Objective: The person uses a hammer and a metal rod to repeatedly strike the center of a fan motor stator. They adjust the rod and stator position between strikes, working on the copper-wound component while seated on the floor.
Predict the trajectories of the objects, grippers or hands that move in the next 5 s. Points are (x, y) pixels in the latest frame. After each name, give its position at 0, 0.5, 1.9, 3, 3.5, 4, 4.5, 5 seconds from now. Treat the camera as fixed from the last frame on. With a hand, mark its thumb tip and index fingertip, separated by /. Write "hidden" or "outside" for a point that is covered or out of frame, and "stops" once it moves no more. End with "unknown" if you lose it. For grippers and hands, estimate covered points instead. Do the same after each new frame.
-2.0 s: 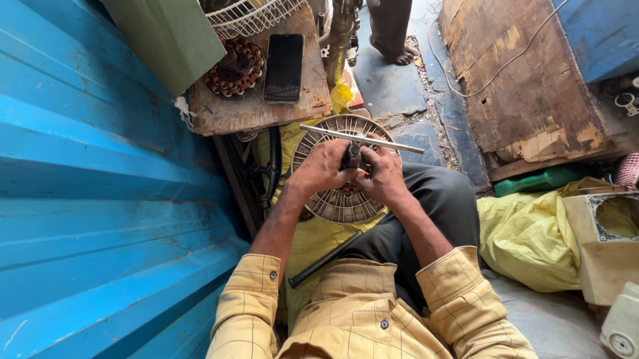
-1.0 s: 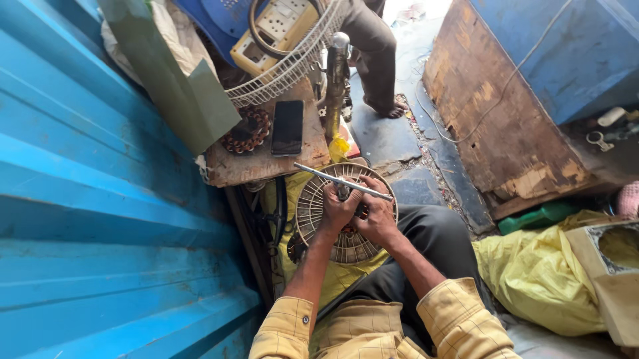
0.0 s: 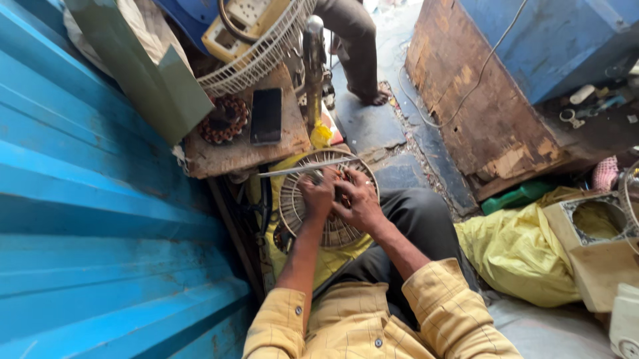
left hand: (333, 165)/(332, 169) (328, 169)/(327, 177) (336, 171)/(339, 172) (316, 167)/(331, 157) (336, 178)/(338, 169) (339, 177)/(335, 163) (339, 179)/(339, 171) (340, 172)/(340, 170)
right hand: (331, 203)/(334, 178) (330, 209)/(333, 187) (331, 210)/(333, 183) (297, 175)/(312, 159) (313, 170)/(307, 162) (313, 177)/(298, 165) (321, 172)/(307, 164) (322, 178)/(308, 160)

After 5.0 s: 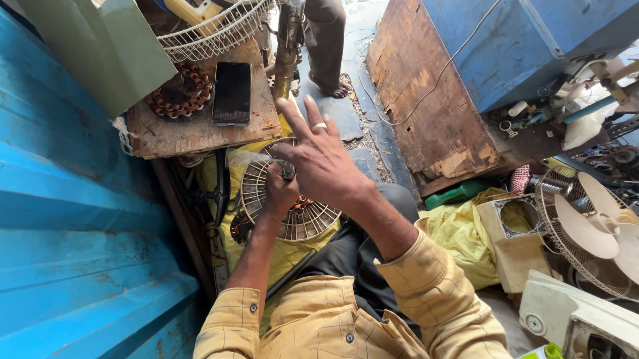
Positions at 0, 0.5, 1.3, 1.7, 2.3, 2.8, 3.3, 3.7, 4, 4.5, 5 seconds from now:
metal bearing puller with T-handle: (287, 171) (287, 165) (282, 169) (336, 194) (352, 215) (374, 214) (366, 215) (364, 216) (361, 208) (381, 200) (363, 192)
left hand: (307, 163)/(306, 161) (297, 160)/(297, 164) (297, 160)/(287, 149) (322, 187)/(320, 181) (351, 233)/(336, 207) (381, 200)/(355, 195) (368, 205)/(332, 201) (369, 232)/(340, 206) (360, 215)/(346, 165) (281, 274)/(272, 262) (280, 296)/(270, 293)
right hand: (294, 168)/(280, 147) (297, 171)/(292, 154) (270, 189)/(282, 136) (342, 198)/(326, 179) (379, 219)/(360, 204) (393, 219)/(374, 202) (392, 217)/(374, 204) (385, 223)/(366, 207) (385, 214)/(365, 200) (394, 208)/(382, 191) (377, 205)/(366, 182)

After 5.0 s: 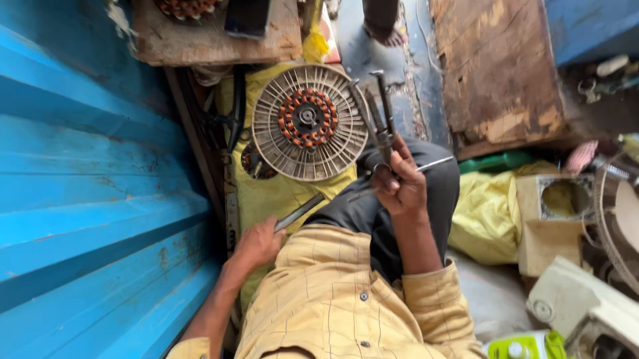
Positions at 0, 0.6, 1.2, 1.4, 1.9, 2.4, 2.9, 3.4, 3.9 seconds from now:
metal bearing puller with T-handle: (384, 138) (394, 138) (386, 136) (390, 139) (391, 146) (370, 161) (390, 169) (389, 191) (408, 117)
grey metal pipe: (287, 220) (373, 128) (353, 117) (326, 114) (310, 103) (326, 81) (346, 79) (387, 118) (376, 79)
left hand: (283, 230)/(275, 225) (347, 150)/(346, 113) (341, 143)/(342, 111) (320, 142)/(313, 113) (316, 134)/(309, 117) (345, 101)/(341, 99) (359, 107)/(364, 102) (394, 150)/(395, 146) (363, 116)/(360, 91)
right hand: (397, 155)/(390, 126) (403, 150)/(404, 126) (404, 149)/(397, 128) (408, 152)/(400, 132) (415, 151)/(395, 134) (471, 190)/(380, 150) (505, 211)/(433, 161) (387, 198)/(379, 185) (404, 113)/(399, 120)

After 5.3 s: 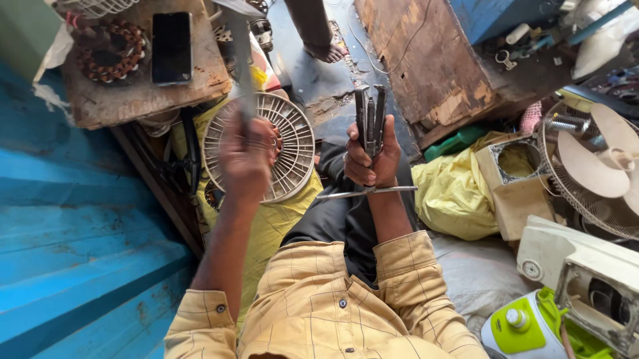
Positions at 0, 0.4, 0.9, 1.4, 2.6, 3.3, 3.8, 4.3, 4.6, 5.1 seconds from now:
metal bearing puller with T-handle: (371, 143) (377, 141) (379, 136) (376, 137) (373, 140) (374, 145) (331, 154) (282, 169) (256, 139) (241, 107)
grey metal pipe: (245, 85) (296, 80) (310, 106) (279, 114) (221, 190) (266, 229) (262, 225) stops
left hand: (263, 126)/(259, 110) (306, 114)/(301, 82) (307, 134)/(299, 107) (281, 145)/(277, 124) (228, 204)/(215, 191) (270, 235)/(263, 229) (262, 210)/(252, 194) (280, 170)/(265, 134) (265, 131)/(253, 122) (267, 111)/(262, 103)
right hand: (393, 116)/(354, 134) (392, 115)/(365, 136) (398, 113)/(369, 136) (394, 113)/(364, 135) (391, 124)/(359, 131) (383, 134)/(361, 135) (346, 126)/(306, 144) (284, 136)/(260, 162) (248, 173)/(234, 130) (238, 100)/(236, 91)

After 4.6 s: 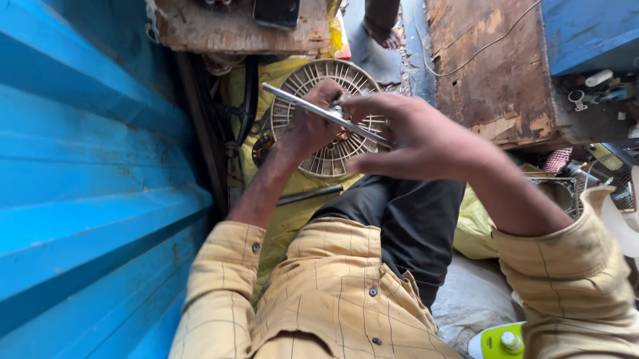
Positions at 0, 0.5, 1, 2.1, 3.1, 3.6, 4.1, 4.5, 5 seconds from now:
metal bearing puller with T-handle: (333, 112) (336, 75) (331, 77) (319, 77) (327, 85) (334, 96) (333, 101) (327, 103) (316, 119)
left hand: (346, 106)/(337, 94) (353, 86)/(349, 76) (345, 88)/(342, 81) (336, 104)/(338, 107) (355, 105)/(350, 86) (356, 112)/(350, 106) (358, 111)/(351, 110) (359, 113)/(353, 88) (340, 112)/(352, 107)
right hand: (353, 149)/(343, 101) (347, 69)/(348, 59) (353, 80)/(350, 68) (316, 73)/(334, 80) (338, 84)/(353, 79) (378, 64)/(364, 42) (348, 84)/(339, 71) (329, 107)/(345, 74) (323, 138)/(328, 96)

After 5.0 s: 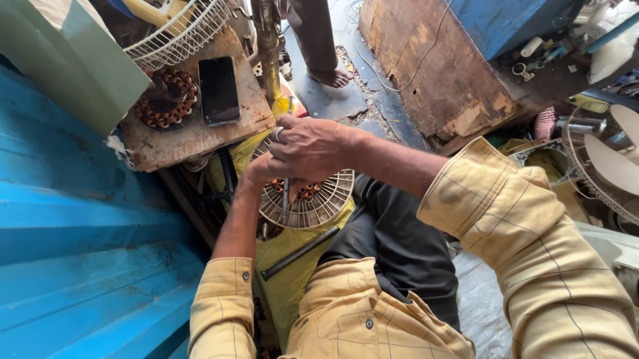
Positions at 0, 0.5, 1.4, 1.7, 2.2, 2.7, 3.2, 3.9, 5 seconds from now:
metal bearing puller with T-handle: (287, 181) (275, 176) (298, 175) (298, 177) (294, 162) (292, 169) (305, 163) stops
left hand: (307, 165)/(319, 156) (298, 146)/(299, 135) (319, 177)/(322, 154) (322, 175)/(322, 159) (325, 156)/(320, 150) (316, 160)/(311, 155) (323, 165)/(319, 169) stops
right hand: (295, 196)/(286, 160) (278, 186)/(281, 158) (290, 199)/(300, 164) (284, 205)/(304, 165) (273, 173)/(301, 152) (264, 179)/(297, 157) (330, 158)/(347, 116) (334, 158)/(336, 143) (333, 160)/(337, 149)

